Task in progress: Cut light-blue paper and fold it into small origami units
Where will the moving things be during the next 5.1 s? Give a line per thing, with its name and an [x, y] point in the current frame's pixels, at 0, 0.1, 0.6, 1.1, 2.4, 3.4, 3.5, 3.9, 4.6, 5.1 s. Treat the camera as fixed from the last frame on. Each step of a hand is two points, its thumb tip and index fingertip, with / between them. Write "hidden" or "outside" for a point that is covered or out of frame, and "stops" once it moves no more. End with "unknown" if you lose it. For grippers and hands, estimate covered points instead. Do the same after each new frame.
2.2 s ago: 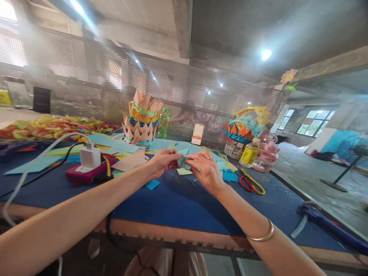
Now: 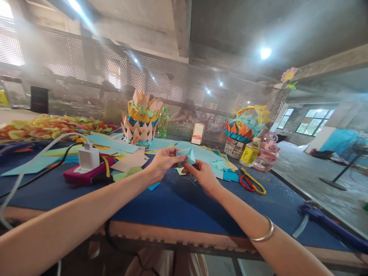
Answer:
left hand: [189, 157]/[186, 154] [188, 156]/[186, 154] [191, 157]/[187, 156] [190, 157]/[186, 156] [189, 161]/[187, 158] [190, 160]/[188, 151] [190, 164]/[189, 151] [188, 159]/[185, 153] [188, 159]/[187, 151] [189, 161]/[187, 163]
right hand: [185, 163]/[184, 166] [184, 163]/[181, 172] [183, 165]/[179, 171] [182, 168]/[179, 173] [191, 162]/[195, 157] [199, 157]/[201, 155] [198, 157]/[200, 155] [194, 160]/[195, 158] [188, 164]/[191, 161] [190, 162]/[192, 160]

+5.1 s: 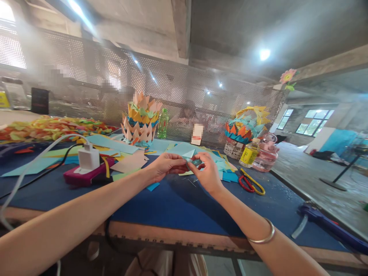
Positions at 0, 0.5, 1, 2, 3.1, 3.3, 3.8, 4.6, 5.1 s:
right hand: [190, 163]/[191, 161] [192, 163]/[191, 161] [191, 163]/[188, 161] [191, 163]/[187, 161] [188, 164]/[194, 156] [187, 165]/[194, 155] [188, 167]/[192, 149] [192, 163]/[188, 157] [190, 164]/[191, 164]

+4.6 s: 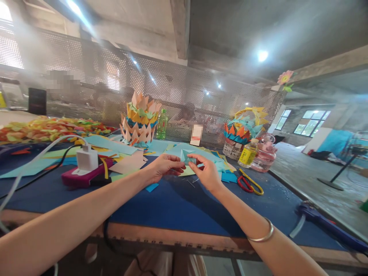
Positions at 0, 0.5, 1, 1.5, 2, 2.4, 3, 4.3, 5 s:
right hand: [191, 163]/[187, 157] [189, 164]/[191, 163] [191, 162]/[188, 161] [192, 162]/[187, 161] [192, 164]/[188, 162] [192, 165]/[187, 163] [188, 163]/[193, 154] [190, 164]/[194, 156] [195, 161]/[196, 157]

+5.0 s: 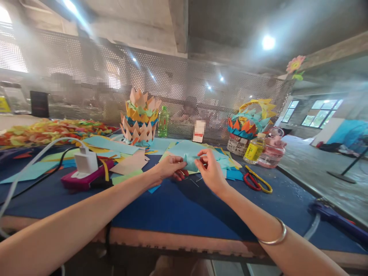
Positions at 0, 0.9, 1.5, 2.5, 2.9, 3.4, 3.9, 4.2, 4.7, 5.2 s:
light-blue folded origami paper: [191, 163] [190, 157] [193, 154] [193, 155] [193, 155] [195, 159] [188, 159] stops
right hand: [198, 160]/[198, 156] [193, 164]/[192, 163] [194, 162]/[189, 159] [194, 164]/[188, 162] [193, 161]/[201, 150] [189, 165]/[195, 154] [190, 164]/[193, 154] [192, 164]/[196, 154] [195, 163]/[191, 161] [190, 166]/[190, 164]

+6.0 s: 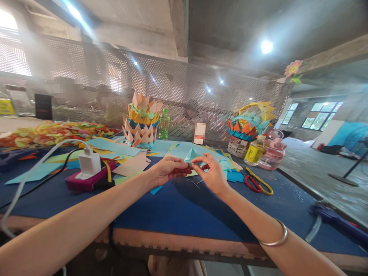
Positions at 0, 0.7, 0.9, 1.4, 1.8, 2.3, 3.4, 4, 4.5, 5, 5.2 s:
left hand: [190, 166]/[189, 166] [187, 165]/[191, 165] [189, 164]/[191, 165] [191, 162]/[189, 166] [192, 165]/[190, 169] [193, 167]/[189, 169] [189, 158]/[191, 158] [184, 153]/[183, 156] [188, 158]/[188, 160] [189, 159]/[188, 160] [190, 161]/[189, 161]
right hand: [194, 165]/[191, 164] [194, 165]/[190, 164] [194, 165]/[190, 164] [192, 165]/[201, 151] [190, 167]/[197, 155] [189, 169]/[196, 155] [195, 167]/[198, 155] [196, 160]/[196, 157] [198, 157]/[195, 159] [199, 157]/[195, 162] [198, 158]/[195, 163]

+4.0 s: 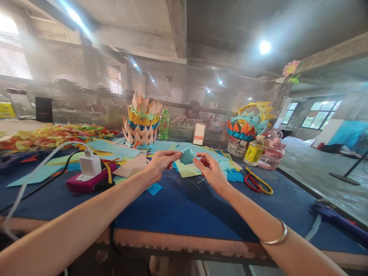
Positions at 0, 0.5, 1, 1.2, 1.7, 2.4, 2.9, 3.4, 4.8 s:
left hand: [184, 154]/[182, 156] [187, 158]/[187, 160] [188, 159]/[187, 161] [189, 162]/[189, 161] [190, 164]/[186, 160] [189, 159]/[190, 159] stops

